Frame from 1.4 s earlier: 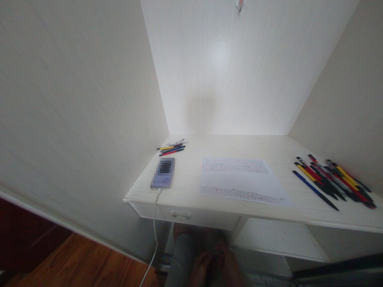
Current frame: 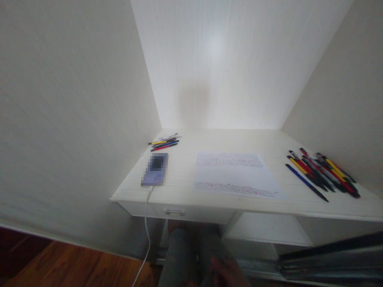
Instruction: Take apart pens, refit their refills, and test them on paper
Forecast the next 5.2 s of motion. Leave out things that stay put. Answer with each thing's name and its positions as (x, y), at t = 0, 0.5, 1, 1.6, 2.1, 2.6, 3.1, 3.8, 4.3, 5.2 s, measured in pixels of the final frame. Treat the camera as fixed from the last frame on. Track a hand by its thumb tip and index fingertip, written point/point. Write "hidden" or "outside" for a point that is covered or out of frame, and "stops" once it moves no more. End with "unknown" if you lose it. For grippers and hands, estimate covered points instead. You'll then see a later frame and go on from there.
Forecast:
clear pen barrel: hidden (216, 276) (215, 262) (224, 137) (220, 145) (220, 146) (222, 146) (227, 147) (229, 149) (238, 143)
black ink refill: hidden hidden hidden hidden hidden hidden hidden (219, 146) (220, 150) (214, 153)
pen tip section: hidden hidden (202, 261) (216, 136) (213, 144) (212, 145) (214, 144) (211, 145) (210, 148) (206, 150)

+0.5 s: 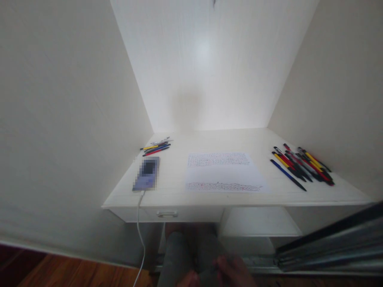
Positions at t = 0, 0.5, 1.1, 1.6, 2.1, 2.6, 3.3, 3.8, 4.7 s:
clear pen barrel: (211, 273) (207, 258) (212, 138) (209, 146) (209, 147) (211, 146) (217, 147) (218, 149) (226, 143)
pen tip section: hidden (194, 258) (204, 137) (202, 145) (202, 146) (204, 146) (201, 147) (201, 150) (197, 152)
right hand: (219, 258)/(216, 271) (229, 245)/(217, 258) (216, 136)/(215, 145) (214, 148)/(214, 148) (214, 149)/(214, 149) (216, 148)/(215, 149) (216, 149)/(215, 149) (217, 151)/(214, 151) (225, 146)/(222, 142)

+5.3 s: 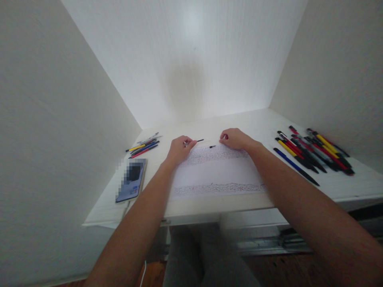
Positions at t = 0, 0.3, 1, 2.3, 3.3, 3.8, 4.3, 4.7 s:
black ink refill: (199, 140) (201, 139) (205, 138) (220, 138) (213, 135) (213, 153) (213, 156) (213, 156)
left hand: (195, 142)/(193, 145) (195, 140)/(195, 141) (189, 147)/(193, 143) (195, 147)/(194, 147) (196, 152)/(196, 154) (202, 157)/(197, 158) stops
right hand: (221, 141)/(221, 141) (206, 139)/(205, 136) (210, 132)/(210, 133) (217, 120)/(214, 136) (205, 138)/(208, 141) (206, 153)/(209, 157) (208, 159)/(209, 161) (208, 160)/(208, 162)

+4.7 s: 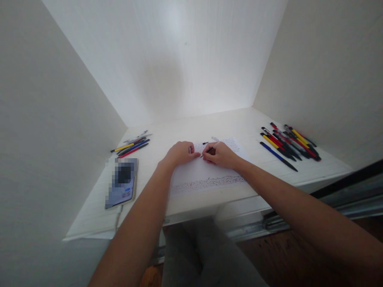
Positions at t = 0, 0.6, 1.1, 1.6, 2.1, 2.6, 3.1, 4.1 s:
black ink refill: (209, 151) (209, 151) (209, 150) (209, 151) (210, 151) (210, 151) (210, 151) (263, 167)
right hand: (204, 156)/(204, 158) (204, 156)/(204, 158) (205, 156)/(204, 158) (205, 156)/(204, 157) (205, 155)/(205, 157) (206, 156)/(206, 157) (206, 156)/(205, 158) (253, 172)/(253, 172)

